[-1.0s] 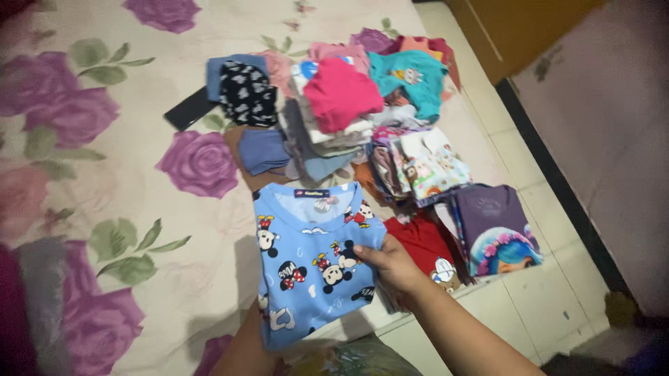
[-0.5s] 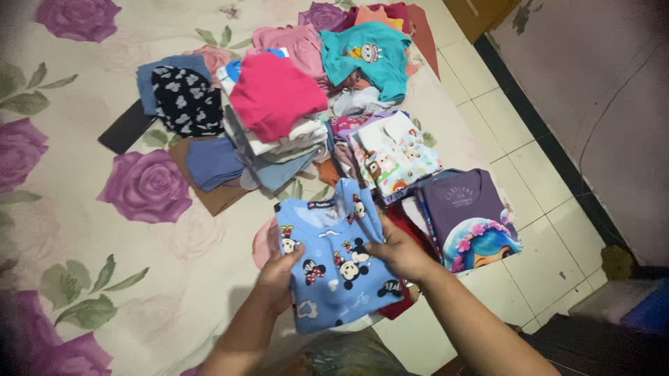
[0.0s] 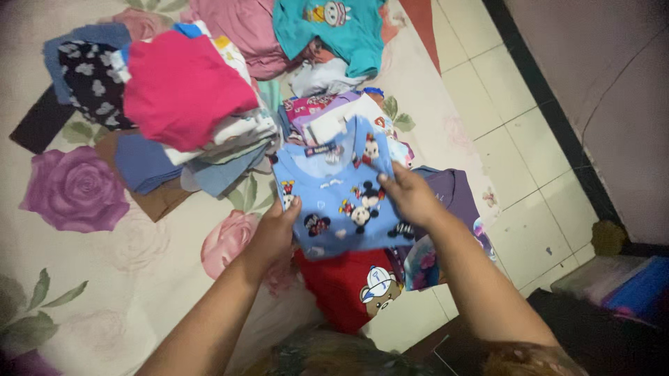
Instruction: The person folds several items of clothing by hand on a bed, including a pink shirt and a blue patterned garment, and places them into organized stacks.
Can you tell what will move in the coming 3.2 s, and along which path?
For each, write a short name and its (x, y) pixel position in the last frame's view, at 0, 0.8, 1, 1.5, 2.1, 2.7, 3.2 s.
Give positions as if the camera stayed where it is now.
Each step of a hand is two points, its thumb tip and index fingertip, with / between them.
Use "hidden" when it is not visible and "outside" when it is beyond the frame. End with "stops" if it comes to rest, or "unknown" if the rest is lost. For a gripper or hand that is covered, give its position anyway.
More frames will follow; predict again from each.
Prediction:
blue Mickey Mouse print shirt: (343, 196) (354, 153) stops
stack of folded clothes with red garment on top: (345, 284) (345, 284) (345, 284) (345, 284) (345, 284) (339, 286) (310, 320)
left hand: (298, 200)/(303, 191) (340, 209)/(337, 204) (308, 236)/(306, 231) (205, 328)/(215, 324) (256, 309)/(264, 305) (290, 285)/(301, 269) (257, 323)/(296, 297)
right hand: (379, 180)/(374, 163) (393, 152)/(409, 126) (392, 186)/(405, 164) (330, 329)/(332, 290) (341, 297)/(354, 264) (351, 310)/(364, 266) (332, 343)/(335, 292)

